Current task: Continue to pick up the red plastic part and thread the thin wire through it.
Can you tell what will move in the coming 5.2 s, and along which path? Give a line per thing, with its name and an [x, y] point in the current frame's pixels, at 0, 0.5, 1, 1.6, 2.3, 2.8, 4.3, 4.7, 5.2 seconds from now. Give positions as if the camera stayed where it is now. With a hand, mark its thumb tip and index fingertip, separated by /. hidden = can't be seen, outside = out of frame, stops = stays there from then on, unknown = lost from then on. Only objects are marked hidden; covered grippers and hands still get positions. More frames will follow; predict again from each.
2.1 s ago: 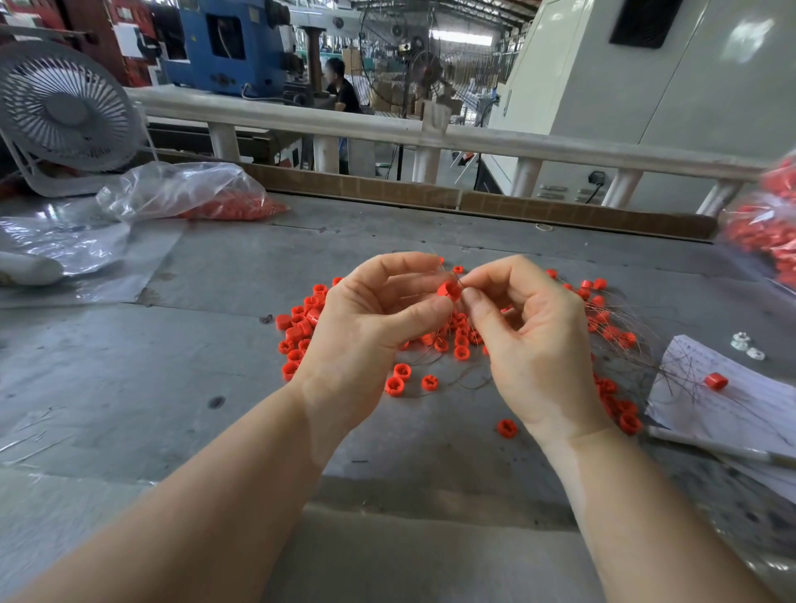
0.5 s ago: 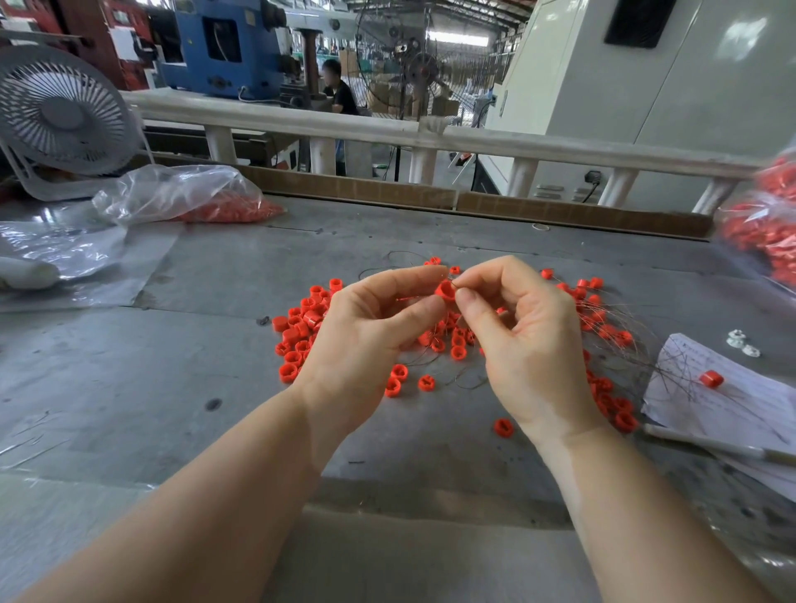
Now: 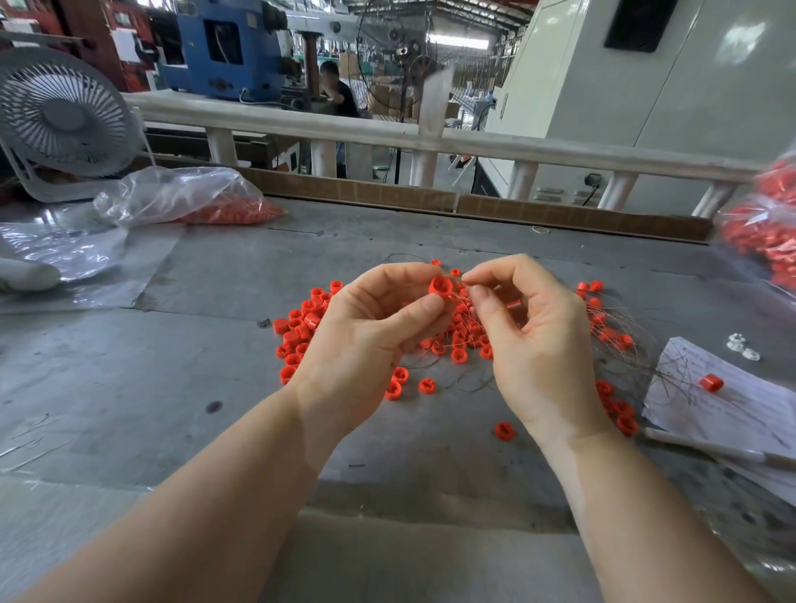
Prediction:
left hand: [440, 306]/[445, 280] [433, 303]/[453, 272] [438, 307]/[455, 274] [430, 300]/[453, 274] [425, 288]/[446, 278] [429, 294]/[451, 272] [432, 302]/[453, 277] stops

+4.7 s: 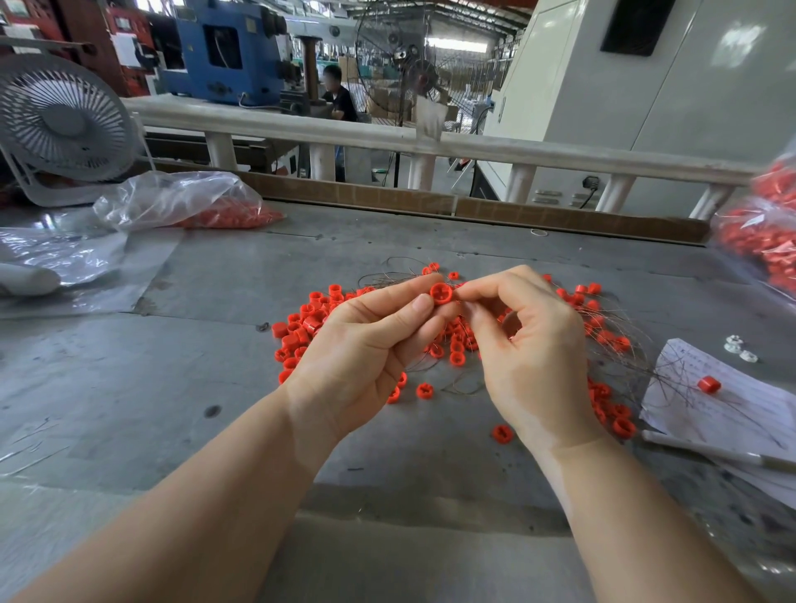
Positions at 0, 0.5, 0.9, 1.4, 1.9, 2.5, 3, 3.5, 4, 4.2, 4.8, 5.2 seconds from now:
red plastic cap: [440, 293] [440, 296] [439, 295] [435, 293] [430, 293] [424, 284] [421, 286] [412, 284] [411, 289] [413, 288] [419, 290] [423, 290]
thin wire: [455, 296] [455, 298] [454, 297] [450, 298] [447, 298] [444, 289] [442, 305] [436, 311] [477, 298] [459, 302] hidden hidden
left hand: [428, 305]/[452, 281] [430, 309]/[452, 282] [429, 308]/[451, 284] [425, 309]/[447, 281] [421, 305]/[439, 285] [417, 298]/[439, 275] [415, 299]/[436, 278] [407, 294]/[423, 276] [406, 298]/[420, 283] [409, 299]/[423, 282] [413, 302]/[430, 283] [417, 303]/[432, 284]
right hand: [465, 299]/[454, 295] [464, 299]/[452, 297] [463, 297]/[450, 296] [466, 295]/[448, 291] [467, 304]/[453, 299] [462, 299]/[452, 289] [448, 312]/[432, 301] [443, 318]/[424, 301] [545, 305]/[529, 295] [518, 323]/[503, 316] [485, 344]/[477, 340] [480, 344]/[477, 342]

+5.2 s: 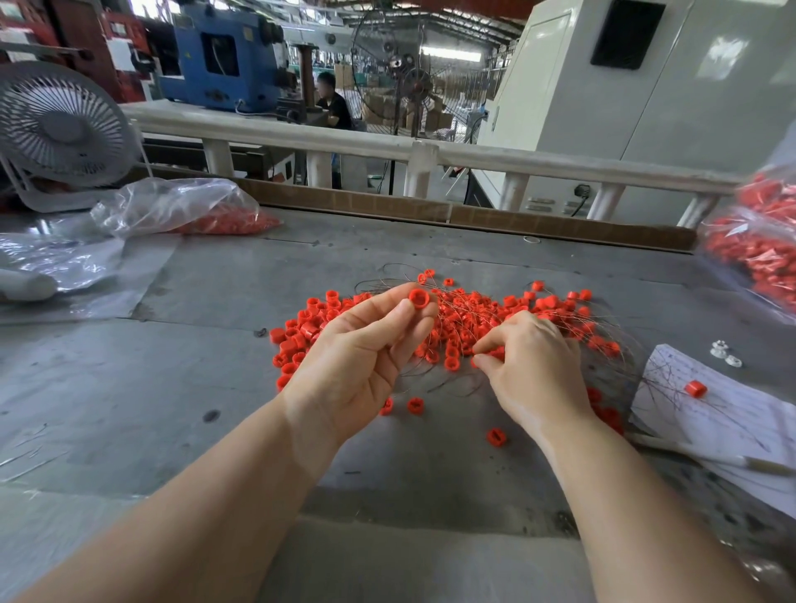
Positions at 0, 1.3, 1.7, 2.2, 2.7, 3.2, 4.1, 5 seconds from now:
small red plastic insert: [475, 361] [468, 299] [469, 299] [463, 298] [461, 293] [452, 299] [445, 306] [446, 304]
right hand: [474, 349]/[471, 348] [475, 302]/[466, 284] [465, 307]/[470, 290] [461, 307]/[469, 293] [456, 302]/[459, 292] [448, 303]/[452, 302] [439, 311]/[441, 310] [445, 309]/[448, 311]

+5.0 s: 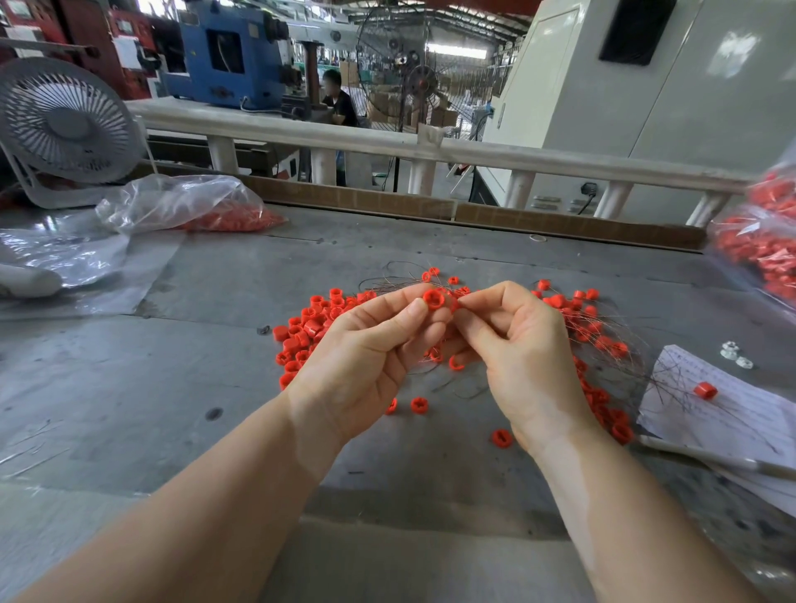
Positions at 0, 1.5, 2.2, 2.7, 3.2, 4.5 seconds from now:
right hand: [451, 308]/[454, 310] [448, 301]/[454, 304] [433, 320]/[437, 322] [440, 329]/[444, 325] [456, 303]/[456, 295] [452, 301]/[452, 302]

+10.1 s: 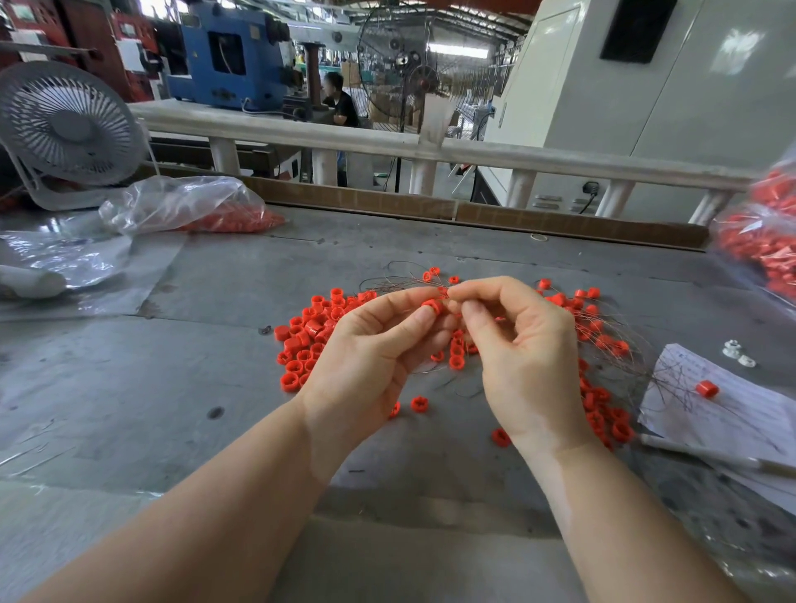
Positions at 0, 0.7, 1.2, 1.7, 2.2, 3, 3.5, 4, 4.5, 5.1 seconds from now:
red plastic cap: [432, 307] [435, 313] [438, 316] [441, 316] stops
thin wire: [449, 300] [454, 304] [453, 305] [453, 305] [447, 303] [441, 316] [454, 381] [456, 389] [446, 381] [430, 377]
left hand: [432, 315]/[449, 298] [436, 318]/[458, 301] [442, 321]/[455, 305] [445, 323]/[456, 303] [451, 337]/[447, 304] [441, 321]/[446, 305] [434, 316]/[460, 302] [450, 323]/[464, 308] [455, 319]/[464, 308] [447, 320]/[465, 305]
right hand: [461, 300]/[445, 296] [463, 300]/[445, 298] [463, 302]/[445, 302] [454, 303]/[444, 296] [453, 306]/[444, 302] [439, 318]/[435, 318] [446, 312]/[444, 308] [452, 304]/[445, 305] [451, 311]/[449, 309] [428, 323]/[420, 303]

